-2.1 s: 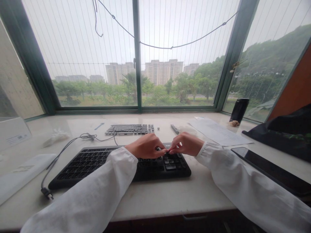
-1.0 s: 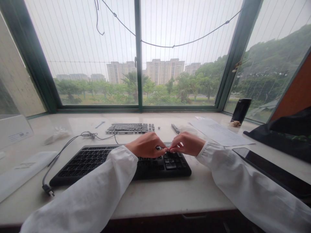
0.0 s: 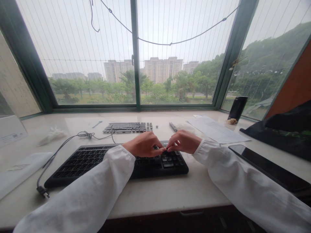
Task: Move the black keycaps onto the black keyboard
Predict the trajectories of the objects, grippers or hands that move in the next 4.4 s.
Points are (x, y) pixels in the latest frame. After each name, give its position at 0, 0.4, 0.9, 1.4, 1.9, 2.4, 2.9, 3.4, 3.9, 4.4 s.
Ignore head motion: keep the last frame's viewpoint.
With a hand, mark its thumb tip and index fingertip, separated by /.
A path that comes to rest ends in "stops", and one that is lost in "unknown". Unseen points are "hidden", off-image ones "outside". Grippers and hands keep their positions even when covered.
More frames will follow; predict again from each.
left hand: (164, 150)/(160, 153) (163, 150)/(161, 153) (165, 151)/(157, 154) (165, 151)/(159, 154) (165, 151)/(159, 155) (165, 151)/(160, 154) (164, 150)/(158, 153) (154, 134)/(151, 139) (149, 134)/(147, 136) (149, 134)/(147, 136)
right hand: (168, 151)/(168, 150) (168, 151)/(168, 150) (168, 151)/(168, 151) (169, 151)/(168, 151) (169, 151)/(170, 152) (169, 151)/(170, 152) (168, 149)/(168, 148) (170, 136)/(171, 137) (161, 129)/(161, 129) (157, 126)/(158, 126)

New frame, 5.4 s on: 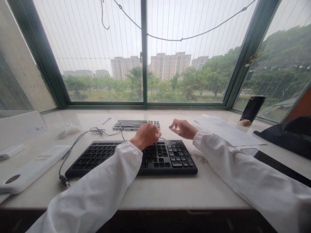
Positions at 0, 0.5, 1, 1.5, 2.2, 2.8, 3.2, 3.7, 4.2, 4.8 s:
black keycap: (170, 127) (173, 135) (175, 143) (175, 145) (175, 144) (176, 148) (176, 152) stops
left hand: (159, 131)/(155, 136) (163, 132)/(158, 137) (166, 135)/(162, 139) (169, 140)/(163, 145) (172, 146)/(173, 144) (175, 148)/(175, 149) (174, 152)/(175, 154) stops
right hand: (171, 129)/(172, 128) (177, 138)/(173, 136) (179, 147)/(175, 143) (179, 149)/(174, 144) (180, 147)/(174, 143) (180, 149)/(175, 149) (180, 154)/(176, 151) stops

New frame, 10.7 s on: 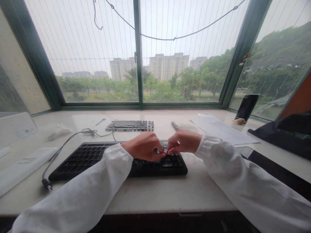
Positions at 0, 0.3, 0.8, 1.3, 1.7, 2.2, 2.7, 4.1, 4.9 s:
left hand: (163, 155)/(161, 158) (164, 155)/(160, 158) (163, 155)/(160, 158) (165, 155)/(159, 159) (165, 155)/(158, 158) (166, 155)/(159, 158) (165, 155)/(159, 158) (165, 155)/(160, 158) (147, 128)/(144, 132)

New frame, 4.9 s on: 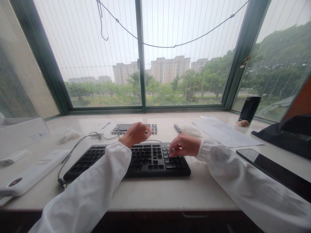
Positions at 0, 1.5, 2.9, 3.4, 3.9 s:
black keycap: hidden (156, 132) (161, 166) stops
left hand: (151, 130)/(148, 134) (144, 127)/(142, 129) (159, 166)/(159, 163) (160, 167)/(161, 163) (162, 168)/(161, 163)
right hand: (171, 156)/(171, 155) (156, 132)/(159, 132) (163, 166)/(163, 165) (163, 167)/(162, 165) (163, 168)/(164, 166)

